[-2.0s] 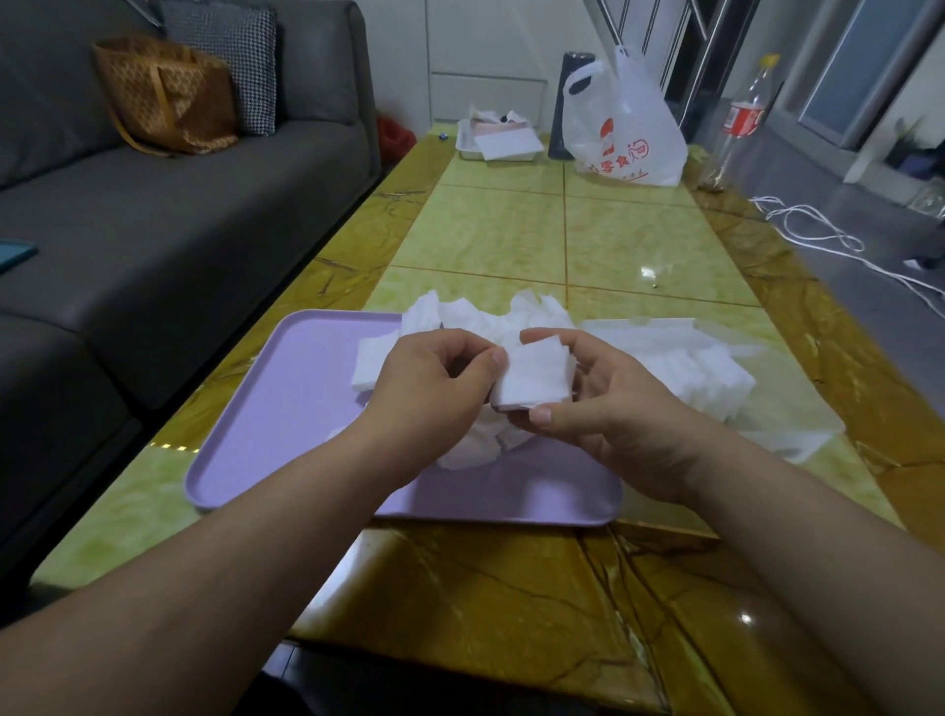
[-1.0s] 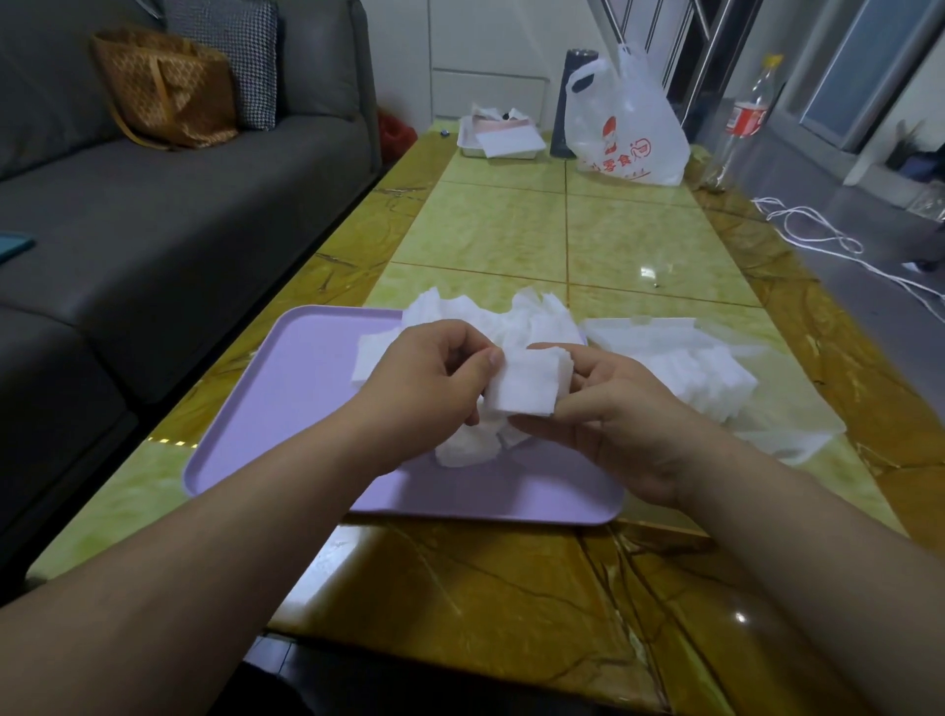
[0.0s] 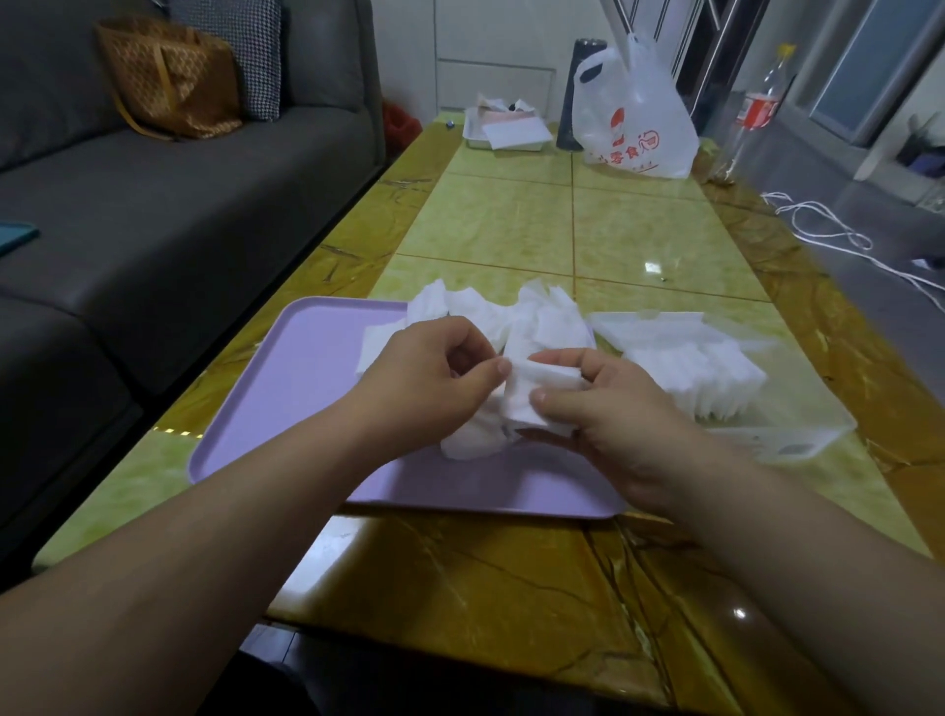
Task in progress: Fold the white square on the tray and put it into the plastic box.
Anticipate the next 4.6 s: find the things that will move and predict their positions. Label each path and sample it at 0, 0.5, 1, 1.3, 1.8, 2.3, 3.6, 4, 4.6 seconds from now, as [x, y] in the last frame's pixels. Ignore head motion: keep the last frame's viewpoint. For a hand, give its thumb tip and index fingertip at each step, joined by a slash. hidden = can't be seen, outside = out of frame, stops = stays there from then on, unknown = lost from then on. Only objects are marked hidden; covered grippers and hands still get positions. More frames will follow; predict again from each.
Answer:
stack of white cotton squares: [540, 393] [551, 399] [555, 391] [567, 366] [551, 373] [539, 377] [541, 403] [533, 398] [529, 369]
left hand: [500, 364]/[489, 370] [514, 400]/[490, 369] [475, 384]/[483, 388] [457, 332]/[455, 344] [506, 343]/[493, 337] [511, 387]/[509, 347] [526, 393]/[512, 384] [524, 375]/[508, 374] [524, 399]/[510, 366]
right hand: [533, 399]/[531, 367] [559, 418]/[540, 381] [564, 406]/[547, 369] [575, 374]/[570, 342] [547, 372]/[556, 349] [548, 372]/[549, 345] [546, 369]/[523, 356] [540, 365]/[519, 363] [518, 383]/[519, 350]

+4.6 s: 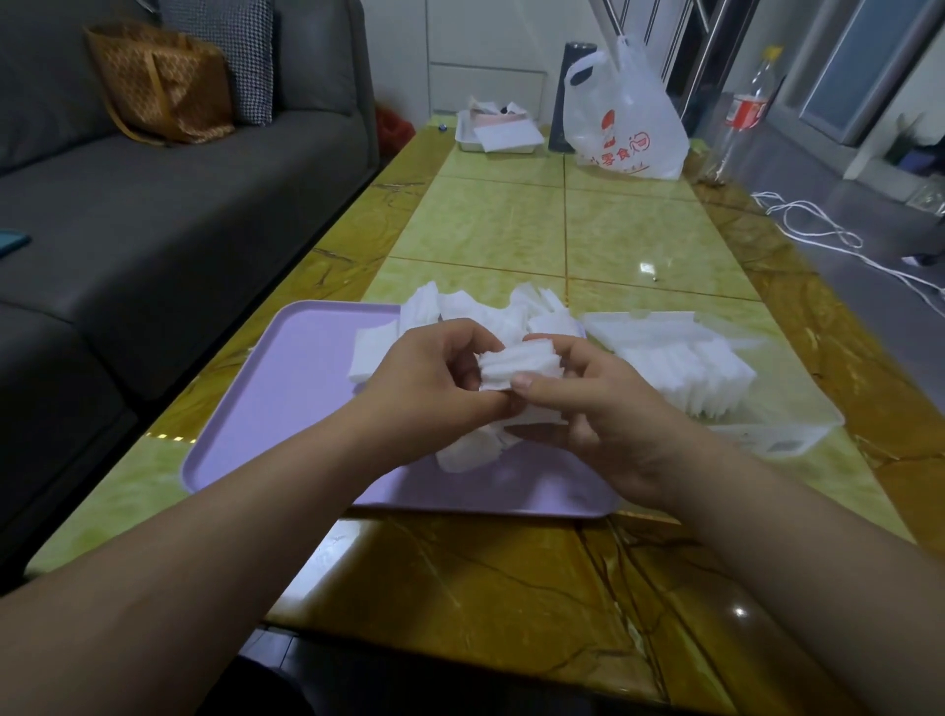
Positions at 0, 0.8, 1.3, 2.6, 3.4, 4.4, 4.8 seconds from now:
stack of white cotton squares: [520, 369] [532, 387] [543, 380] [531, 356] [802, 333] [709, 367] [758, 373]
left hand: [515, 400]/[502, 367] [528, 410]/[520, 355] [531, 383]/[525, 313] [519, 369]/[505, 365] [742, 397]/[752, 384] [700, 396]/[714, 392] [474, 373]/[479, 371]
right hand: [508, 383]/[510, 351] [532, 336]/[500, 363] [536, 333]/[512, 352] [543, 364]/[531, 361] [796, 342]/[812, 341] [753, 344]/[764, 374] [551, 395]/[539, 409]

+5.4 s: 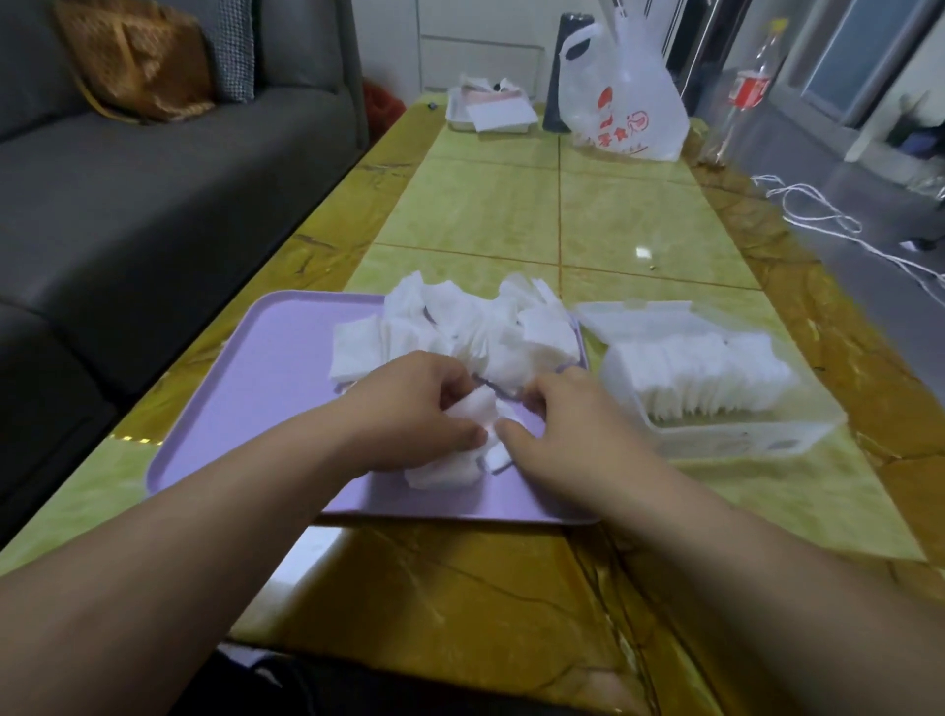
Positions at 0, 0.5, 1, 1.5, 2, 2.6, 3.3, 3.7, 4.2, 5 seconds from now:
stack of white cotton squares: [472, 413] [452, 361] [512, 390] [513, 404] [518, 392] [516, 396] [517, 404] [498, 422] [516, 425] [491, 423]
white cotton square: [446, 469] [446, 469] [446, 469] [446, 469] [446, 469] [446, 469] [446, 469] [446, 469] [444, 466] [492, 425]
left hand: [484, 430]/[464, 413] [444, 369]/[457, 346] [483, 391]/[494, 357] [495, 404]/[491, 365] [498, 413]/[490, 402] [487, 373]/[502, 388] [485, 373]/[496, 389] [466, 406]/[474, 382] [445, 465]/[442, 449] [475, 436]/[478, 406]
right hand: [500, 420]/[522, 407] [514, 439]/[523, 432] [532, 400]/[526, 367] [529, 398]/[505, 384] [534, 386]/[515, 352] [527, 374]/[511, 364] [518, 378]/[503, 366] [493, 400]/[486, 404] [516, 396]/[510, 410] [504, 419]/[486, 404]

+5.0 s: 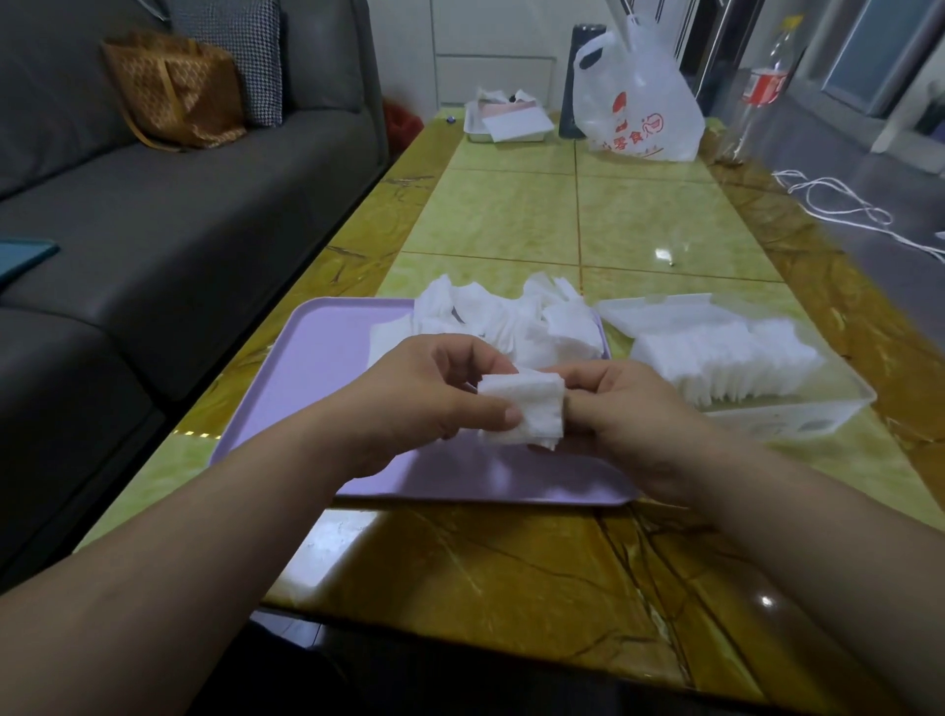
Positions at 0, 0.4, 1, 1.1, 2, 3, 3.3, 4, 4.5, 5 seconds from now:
stack of white cotton squares: [524, 406] [518, 411] [524, 405] [521, 403] [516, 401] [914, 296] [920, 306] [862, 332] [807, 347] [822, 366]
left hand: [508, 421]/[510, 393] [509, 414]/[504, 393] [512, 434]/[498, 410] [519, 434]/[505, 414] [504, 408]/[499, 402] [809, 351]/[818, 340] [813, 380]/[837, 359] [783, 373]/[750, 393] [777, 372]/[763, 390] [762, 373]/[757, 375]
right hand: [534, 406]/[516, 393] [528, 391]/[513, 393] [527, 417]/[524, 356] [523, 425]/[524, 347] [524, 403]/[510, 371] [881, 294]/[878, 294] [880, 310]/[871, 311] [797, 341]/[828, 349] [798, 371]/[794, 351] [799, 361]/[838, 376]

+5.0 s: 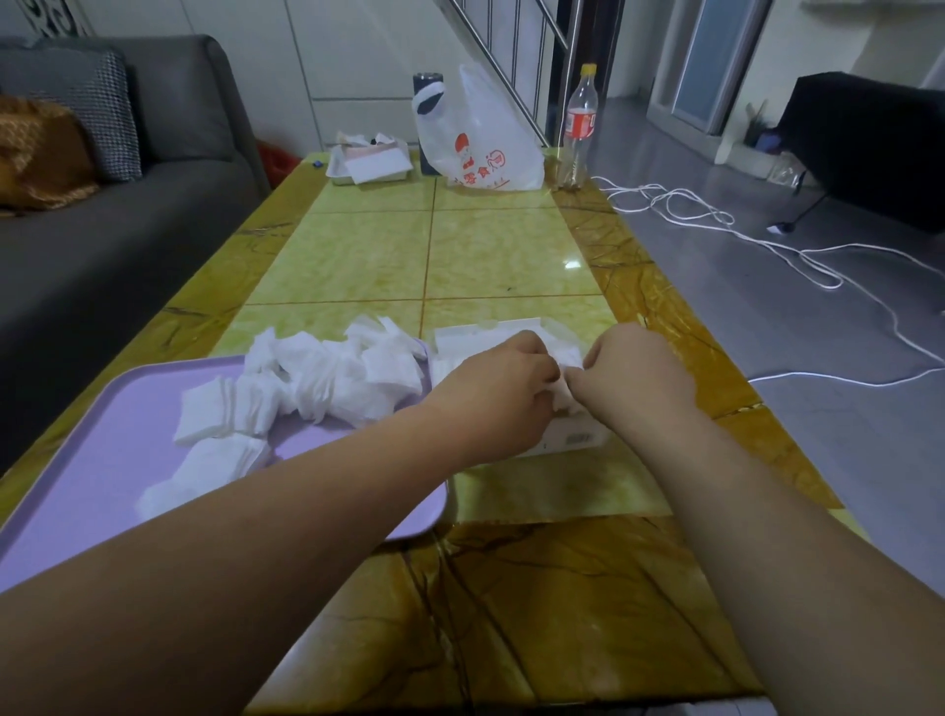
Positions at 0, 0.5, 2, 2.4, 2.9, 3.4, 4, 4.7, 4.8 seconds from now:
stack of white cotton squares: [567, 378] hidden [528, 379] [528, 379] [528, 379] hidden hidden hidden hidden
stack of white cotton squares: hidden hidden [303, 445] [345, 414] [352, 419] [344, 406] [313, 436] [346, 426] [349, 424]
left hand: [542, 387]/[548, 388] [454, 408]/[474, 401] [298, 454]/[283, 445] [283, 439]/[292, 419] [301, 454]/[297, 428] [261, 433]/[269, 420] [300, 446]/[292, 438] [287, 466]/[307, 438] [292, 452]/[308, 440]
right hand: [580, 370]/[603, 380] [482, 361]/[466, 341] [313, 467]/[319, 430] [355, 416]/[356, 429] [360, 420]/[361, 429] [347, 421]/[346, 431] [335, 436]/[317, 452] [348, 420]/[352, 433] [351, 416]/[351, 428]

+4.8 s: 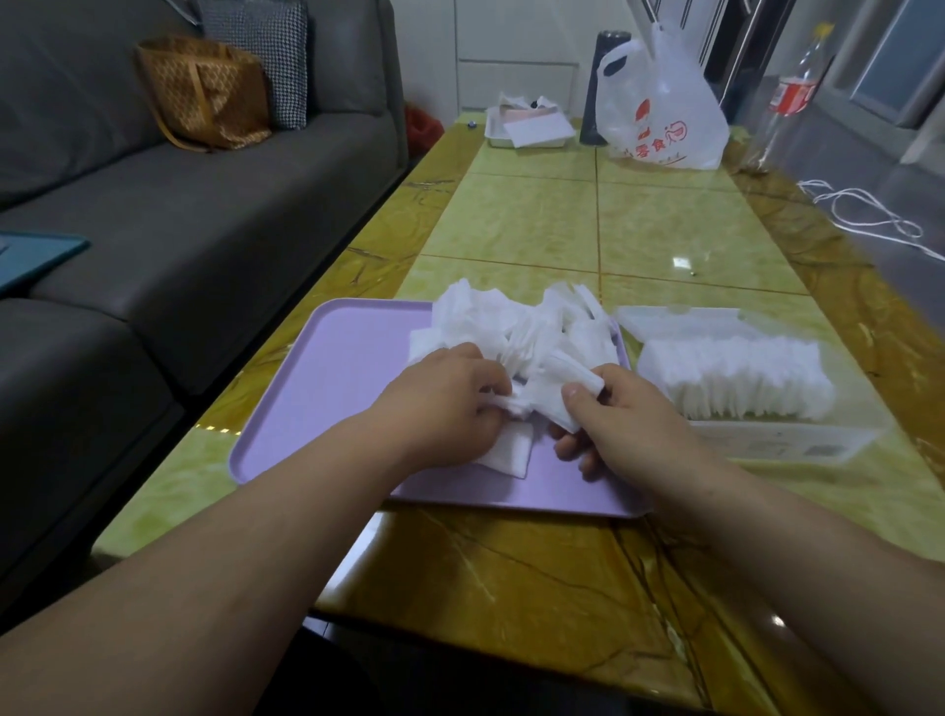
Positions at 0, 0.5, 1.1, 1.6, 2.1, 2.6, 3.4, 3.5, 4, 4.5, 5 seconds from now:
stack of white cotton squares: [563, 388] [569, 381] [575, 372] [572, 366] [567, 369] [554, 350] [598, 316] [591, 314] [564, 377] [546, 364] [546, 360]
white cotton square: [505, 404] [503, 408] [497, 357] [503, 379] [511, 390] [528, 415] [492, 405] [501, 392] [552, 374] [543, 364] [543, 360]
left hand: [498, 405]/[509, 397] [497, 422]/[513, 383] [482, 342]/[475, 371] [504, 364]/[510, 364] [508, 387]/[518, 378] [529, 400]/[540, 381] [486, 401]/[487, 386] [502, 394]/[507, 361] [541, 380]/[538, 340] [537, 349]/[524, 332] [528, 334]/[514, 335]
right hand: [568, 380]/[562, 392] [579, 375]/[573, 394] [585, 371]/[576, 384] [571, 363]/[568, 384] [569, 378]/[569, 388] [553, 370]/[552, 368] [599, 332]/[602, 351] [593, 330]/[599, 357] [565, 405]/[545, 382] [554, 376]/[531, 362] [560, 360]/[532, 356]

